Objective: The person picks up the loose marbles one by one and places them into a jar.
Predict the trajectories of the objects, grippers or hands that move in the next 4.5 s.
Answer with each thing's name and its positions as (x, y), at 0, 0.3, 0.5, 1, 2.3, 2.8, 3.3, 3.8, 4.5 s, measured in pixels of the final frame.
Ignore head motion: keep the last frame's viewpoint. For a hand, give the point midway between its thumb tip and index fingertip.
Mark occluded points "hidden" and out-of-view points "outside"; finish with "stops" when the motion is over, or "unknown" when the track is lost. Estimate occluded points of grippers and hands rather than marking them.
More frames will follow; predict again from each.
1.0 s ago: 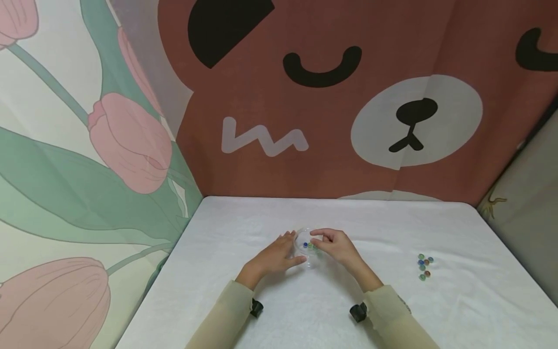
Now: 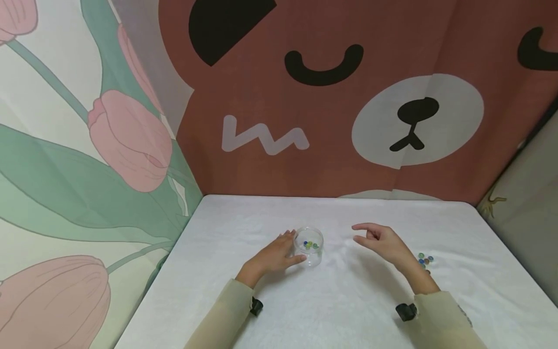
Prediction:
teal glass marble: (431, 259) (431, 259) (431, 259) (431, 259) (431, 259) (431, 259) (430, 257) (431, 258) (420, 250)
right hand: (355, 234) (372, 237) (382, 238) (407, 241) (433, 255) (433, 259) (433, 261) (434, 260) (422, 252)

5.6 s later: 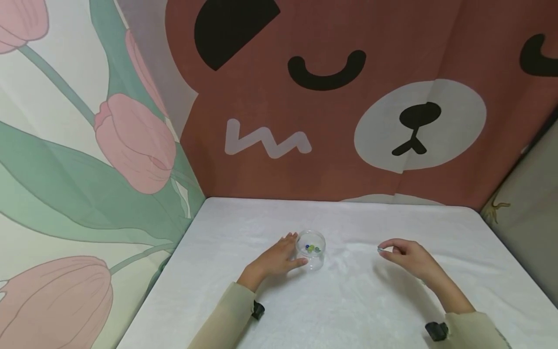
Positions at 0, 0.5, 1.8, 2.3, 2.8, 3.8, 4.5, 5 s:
teal glass marble: (380, 249) (357, 245) hidden (319, 264) stops
right hand: (381, 251) (358, 246) (315, 243) (321, 241) (362, 246) (417, 251) (430, 255) (431, 258)

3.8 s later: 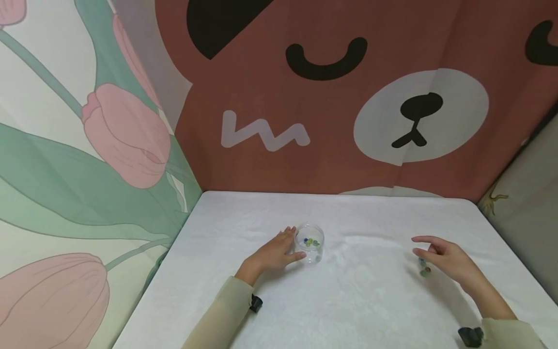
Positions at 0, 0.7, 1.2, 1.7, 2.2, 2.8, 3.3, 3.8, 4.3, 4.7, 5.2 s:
orange glass marble: (427, 259) (427, 259) (427, 259) (427, 259) (428, 258) (423, 252) (404, 246) (382, 243) (360, 238) (341, 235) (326, 234)
right hand: (416, 245) (428, 248) (429, 251) (430, 253) (430, 257) (427, 253) (406, 249) (383, 245) (362, 239) (343, 237) (328, 236)

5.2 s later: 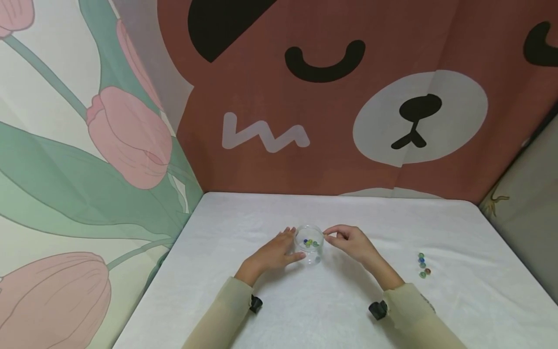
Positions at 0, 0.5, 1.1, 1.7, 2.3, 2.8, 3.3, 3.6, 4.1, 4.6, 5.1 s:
right hand: (327, 237) (317, 239) (316, 238) (329, 239) (357, 241) (385, 242) (405, 246) (417, 247) (428, 250) (427, 253) (426, 255)

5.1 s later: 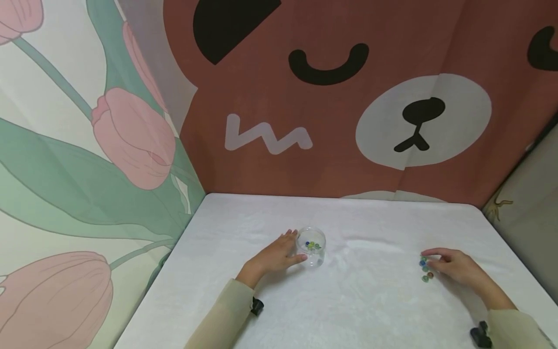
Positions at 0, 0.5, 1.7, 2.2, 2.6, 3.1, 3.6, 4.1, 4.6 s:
green glass marble: (424, 258) (424, 258) (410, 251) (384, 247) (366, 243) (345, 240) (326, 239) (316, 240) hidden
right hand: (429, 259) (428, 260) (410, 252) (386, 249) (368, 246) (347, 243) (327, 242) (318, 242) (323, 238)

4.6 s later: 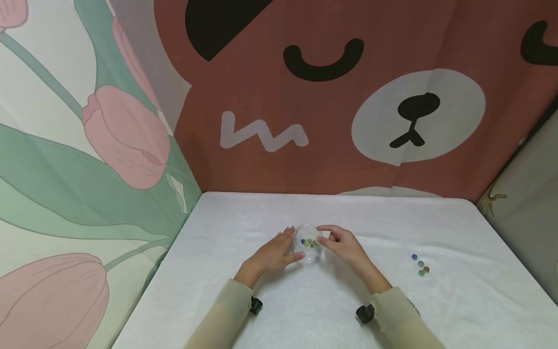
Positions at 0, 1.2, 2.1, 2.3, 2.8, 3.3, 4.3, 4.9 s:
blue glass marble: (414, 257) hidden hidden hidden (414, 256) (414, 257) (384, 249) (354, 243)
right hand: (320, 235) (378, 246) (411, 251) (414, 252) (414, 256) (416, 256) (385, 251) (354, 244)

